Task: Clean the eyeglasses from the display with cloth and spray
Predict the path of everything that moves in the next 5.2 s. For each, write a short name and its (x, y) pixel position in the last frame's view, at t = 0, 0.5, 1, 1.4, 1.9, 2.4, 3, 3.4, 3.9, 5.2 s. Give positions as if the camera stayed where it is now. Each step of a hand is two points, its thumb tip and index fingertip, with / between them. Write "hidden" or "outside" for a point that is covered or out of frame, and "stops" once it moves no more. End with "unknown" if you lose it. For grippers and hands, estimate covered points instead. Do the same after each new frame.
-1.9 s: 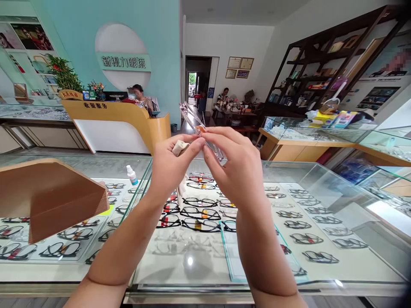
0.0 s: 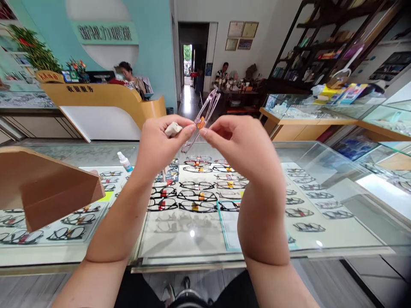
clear pink eyeglasses: (200, 122) (202, 171) (203, 175) (196, 178) stops
dark thin-rimmed eyeglasses: (198, 169) (198, 169) (198, 169) (198, 169) (204, 169) (203, 111) hidden hidden (174, 87) (178, 72)
cream cleaning cloth: (172, 131) (170, 167) (173, 169) (173, 167) (175, 168) hidden hidden hidden hidden hidden
left hand: (200, 129)/(195, 134) (195, 173)/(195, 173) (195, 176)/(195, 175) (193, 168)/(195, 170) (196, 171)/(196, 173) (193, 133)/(198, 134) (190, 121)/(189, 115) (195, 121)/(195, 124) (187, 114)/(185, 123) (176, 101)/(174, 113)
right hand: (199, 131)/(214, 145) (202, 122)/(246, 146) (205, 128)/(240, 148) (202, 127)/(238, 147) (204, 129)/(240, 146) (199, 131)/(222, 149) (196, 120)/(207, 136) (190, 124)/(201, 138) (209, 111)/(212, 124) (217, 126)/(214, 93)

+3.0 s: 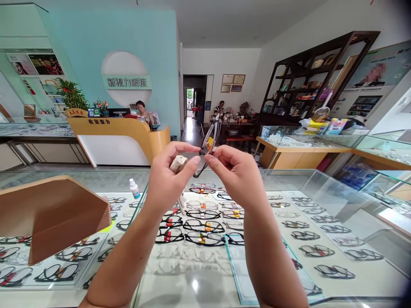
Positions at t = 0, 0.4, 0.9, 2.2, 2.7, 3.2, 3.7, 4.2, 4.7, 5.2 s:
dark thin-rimmed eyeglasses: (208, 148) (204, 153) (200, 149) (200, 139) (204, 144) hidden (234, 201) (213, 196) (209, 194) (209, 196)
cream cleaning cloth: (179, 165) (181, 178) (177, 178) (185, 180) (187, 186) hidden (157, 239) (152, 240) stops
small spray bottle: (135, 189) (135, 189) (135, 189) (135, 189) (135, 189) (135, 189) (135, 189) (135, 189) (136, 187) (146, 190)
left hand: (200, 157)/(199, 152) (204, 157)/(203, 158) (198, 151)/(195, 156) (191, 144)/(187, 150) (198, 149)/(194, 154) (201, 164)/(195, 166) (173, 191)/(167, 189) (162, 187)/(159, 184) (144, 182)/(137, 181) unknown
right hand: (204, 156)/(213, 168) (201, 160)/(208, 169) (214, 150)/(217, 158) (221, 159)/(217, 135) (209, 168)/(206, 148) (190, 176)/(188, 167) (205, 185)/(202, 176) (206, 186)/(205, 177) (207, 186)/(205, 178) (208, 186)/(204, 182)

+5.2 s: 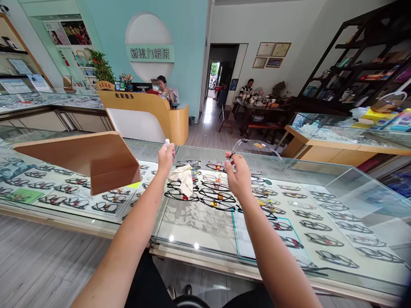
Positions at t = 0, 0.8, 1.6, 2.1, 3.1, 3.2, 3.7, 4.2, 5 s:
dark thin-rimmed eyeglasses: (240, 151) (212, 164) (212, 165) (206, 166) (217, 165) (217, 166) (218, 164) (214, 167) (222, 161)
small spray bottle: (169, 159) (196, 165) (196, 165) (196, 155) (191, 156) (190, 156) (193, 155) (194, 159) (197, 165)
right hand: (227, 161)/(223, 158) (207, 170)/(200, 175) (208, 169)/(199, 174) (209, 167)/(200, 173) (220, 162)/(209, 166) (220, 162)/(209, 166) (219, 161)/(209, 167) (207, 168)/(200, 175) (221, 160)/(211, 164)

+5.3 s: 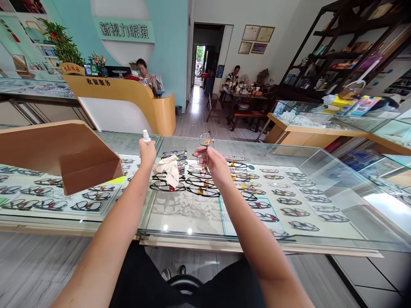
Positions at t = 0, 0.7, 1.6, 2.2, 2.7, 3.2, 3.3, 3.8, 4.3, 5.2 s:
cream cleaning cloth: (168, 169) (168, 169) (172, 174) (173, 174) (170, 165) (178, 163) (180, 162) (192, 164) (198, 163) (199, 167)
small spray bottle: (146, 141) (140, 149) stops
left hand: (153, 141)/(149, 140) (148, 146)/(141, 145) (172, 160)/(172, 162) (172, 155)/(172, 158) (167, 140)/(165, 145) (180, 142)/(174, 147) (180, 141)/(175, 147) (190, 145)/(182, 151) (193, 148)/(184, 154) (204, 160)/(202, 163)

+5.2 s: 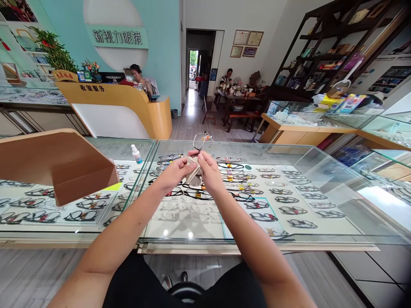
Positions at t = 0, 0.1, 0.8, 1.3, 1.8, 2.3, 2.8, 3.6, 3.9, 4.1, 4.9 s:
dark thin-rimmed eyeglasses: (200, 151) (200, 151) (198, 151) (197, 152) (198, 151) (199, 152) (200, 152) (185, 158) (186, 159) (186, 158) (187, 155)
cream cleaning cloth: (193, 171) (193, 171) (191, 170) (195, 170) (194, 170) (196, 171) (188, 157) (185, 158) stops
left hand: (199, 164)/(198, 166) (201, 166)/(199, 164) (199, 161)/(196, 169) (197, 160)/(195, 165) (203, 164)/(198, 161) (196, 159)/(198, 163) (181, 149)/(187, 154) (182, 148)/(185, 156) (184, 149)/(185, 156) (186, 151)/(185, 157) (195, 161)/(191, 154)
right hand: (198, 154)/(188, 155) (199, 154)/(189, 155) (196, 155)/(186, 157) (197, 155)/(188, 159) (196, 153)/(185, 155) (197, 154)/(187, 157) (202, 152)/(193, 160) (185, 164)/(184, 177) (186, 165)/(184, 177) (188, 162)/(184, 177) (193, 160)/(188, 175)

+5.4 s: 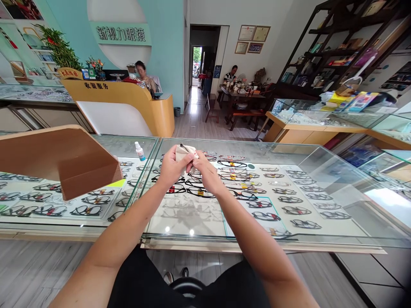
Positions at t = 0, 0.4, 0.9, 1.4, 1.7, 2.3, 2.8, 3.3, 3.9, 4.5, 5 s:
dark thin-rimmed eyeglasses: (187, 153) (187, 156) (191, 152) (185, 153) (188, 155) (196, 153) (203, 149) (209, 145) (210, 148) (227, 142) (212, 147)
cream cleaning cloth: (185, 155) (187, 158) (190, 153) (186, 155) (188, 157) (180, 138) (187, 144) (194, 150) (189, 156) (197, 173) (180, 181)
left hand: (196, 153)/(190, 153) (183, 145)/(184, 156) (196, 159)/(194, 150) (191, 148)/(185, 156) (181, 143)/(183, 156) (188, 157)/(191, 136) (195, 163)/(200, 142) (196, 168)/(209, 154) (191, 166)/(195, 143) (190, 166)/(198, 162) (175, 150)/(180, 160)
right hand: (193, 160)/(188, 175) (193, 160)/(187, 174) (198, 156)/(193, 169) (189, 162)/(183, 176) (194, 157)/(188, 172) (197, 154)/(193, 165) (196, 157)/(199, 170) (205, 151)/(201, 164) (208, 149)/(199, 156) (226, 143)/(213, 144) (216, 144)/(207, 157)

